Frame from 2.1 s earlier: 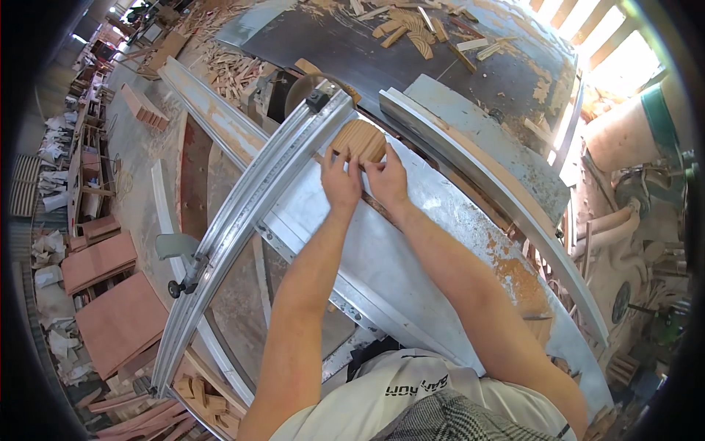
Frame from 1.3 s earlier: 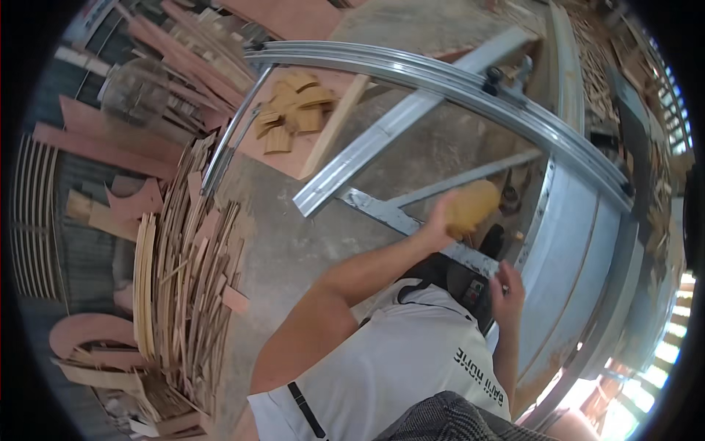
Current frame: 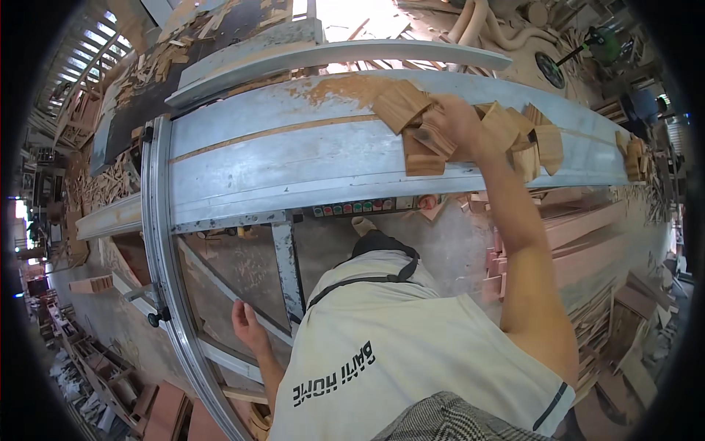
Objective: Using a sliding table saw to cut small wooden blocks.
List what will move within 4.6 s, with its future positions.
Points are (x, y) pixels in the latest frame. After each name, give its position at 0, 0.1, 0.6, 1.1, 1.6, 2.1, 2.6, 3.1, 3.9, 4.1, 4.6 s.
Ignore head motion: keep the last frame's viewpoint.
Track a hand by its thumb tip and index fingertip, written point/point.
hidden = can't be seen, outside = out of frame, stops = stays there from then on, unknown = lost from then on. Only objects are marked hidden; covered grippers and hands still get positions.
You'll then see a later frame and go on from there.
curved light wooden block: (400, 105) (401, 104) (404, 108) (305, 102) (242, 110) (255, 132) (223, 139) (220, 143) (195, 124) stops
left hand: (251, 309)/(243, 303) (250, 300)/(245, 296) (257, 277)/(256, 273) (257, 159)/(241, 139) (223, 129)/(205, 117) (226, 130)/(232, 126) (207, 152)/(215, 149) (220, 157)/(224, 158) (207, 131)/(189, 135) (205, 132)/(184, 136) (203, 129)/(183, 133)
right hand: (424, 122)/(428, 106) (418, 97)/(425, 83) (407, 106)/(408, 91) (333, 108)/(339, 79) (264, 105)/(263, 82) (252, 95)/(254, 103) (243, 112)/(241, 125) (227, 139)/(220, 135) (236, 153)/(231, 146) (222, 145)/(216, 136) (210, 134)/(200, 123)

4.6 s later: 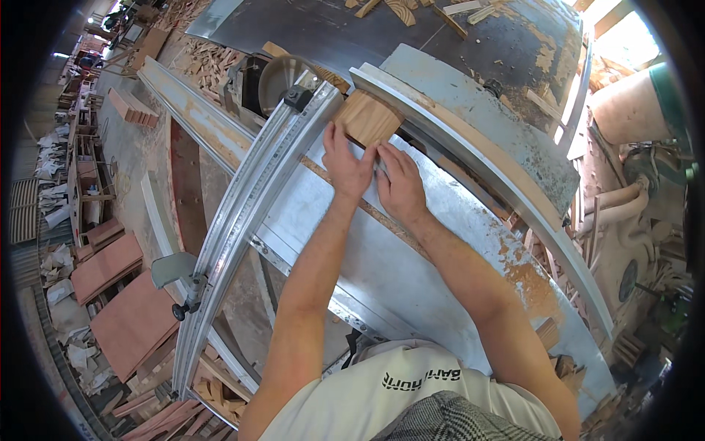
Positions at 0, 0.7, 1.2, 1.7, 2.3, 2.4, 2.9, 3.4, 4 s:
curved light wooden block: (367, 119) (397, 191) (401, 189) (401, 190) (399, 189) (402, 189) (379, 138) (372, 120) (367, 117)
long flat wooden push stick: (491, 148) (497, 155) (509, 134) (399, 47) (479, 67) (496, 120) (496, 141) stops
left hand: (373, 146)/(344, 123) (397, 219)/(375, 188) (386, 183)/(374, 168) (384, 180)/(374, 170) (388, 185)/(372, 166) (395, 202)/(376, 176) (381, 172)/(360, 159) (372, 151)/(350, 134) (359, 144)/(329, 128)
right hand: (381, 171)/(380, 146) (539, 217)/(552, 190) (561, 183)/(564, 183) (451, 30)/(465, 30) (554, 109)/(554, 109) (552, 149)/(553, 147) (457, 218)/(459, 209) (378, 177)/(380, 150) (371, 173)/(376, 144)

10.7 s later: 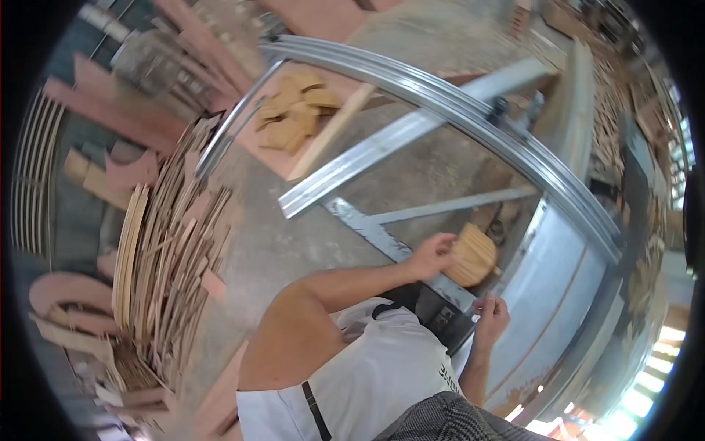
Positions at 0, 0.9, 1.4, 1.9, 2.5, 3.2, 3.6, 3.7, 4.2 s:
striped wooden block with dark knot: hidden outside outside outside (557, 319) (596, 280) (604, 282) stops
left hand: (458, 255)/(454, 236) (333, 108)/(327, 99) (441, 246)/(451, 243) (448, 279)/(453, 275) (548, 304)/(547, 300) (582, 281)/(588, 260) (582, 281)/(595, 263) stops
right hand: (494, 294)/(486, 296) (422, 314)/(428, 314) (404, 439)/outside outside (542, 337)/(536, 334) (565, 294)/(573, 297) (571, 289)/(585, 291) (572, 289)/(587, 290) (576, 285)/(589, 286)

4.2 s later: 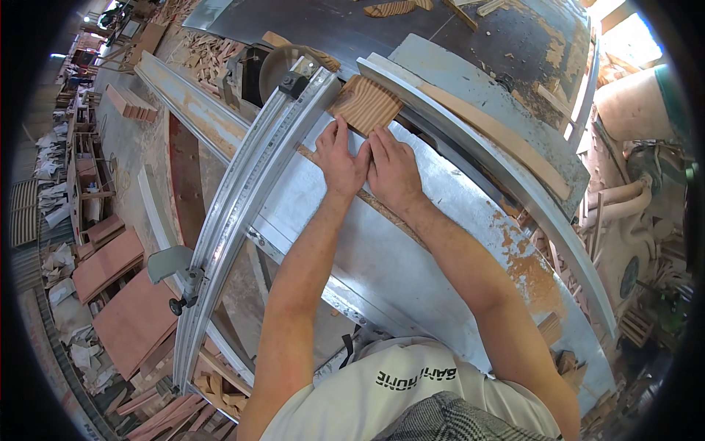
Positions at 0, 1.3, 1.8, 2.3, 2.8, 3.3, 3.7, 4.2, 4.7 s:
left hand: (369, 144)/(342, 116) (349, 110)/(279, 103) (345, 108)/(274, 100) (343, 107)/(272, 99) stops
right hand: (371, 162)/(373, 135) (363, 164)/(372, 133) (352, 177)/(370, 131) stops

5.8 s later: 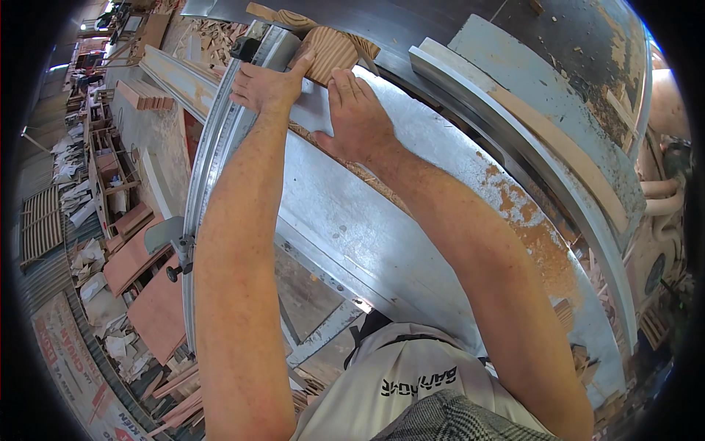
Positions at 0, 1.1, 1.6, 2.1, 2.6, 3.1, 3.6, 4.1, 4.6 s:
striped wooden block with dark knot: (326, 56) (325, 98) (311, 213) (259, 339) (262, 371) hidden hidden hidden hidden
long flat wooden push stick: (565, 146) (565, 146) (565, 146) (565, 146) (565, 146) (565, 146) (498, 72) (449, 2) outside
metal sliding saw table with crosscut fence: (363, 198) (395, 212) (395, 212) (395, 212) (395, 212) (395, 212) (395, 212) (371, 207) (368, 198)
left hand: (310, 60)/(239, 68) (320, 106)/(285, 89) (296, 216)/(300, 189) (252, 331)/(251, 316) (259, 381)/(257, 375) (246, 363)/(248, 361) (271, 293)/(266, 286) (338, 227)/(329, 217) (337, 228)/(327, 219)
right hand: (319, 133)/(336, 83) (340, 114)/(363, 87) (321, 248)/(319, 238) (283, 363)/(272, 367) (304, 358)/(298, 352) (443, 297)/(455, 282) (546, 112)/(558, 90) (550, 71)/(549, 37) outside

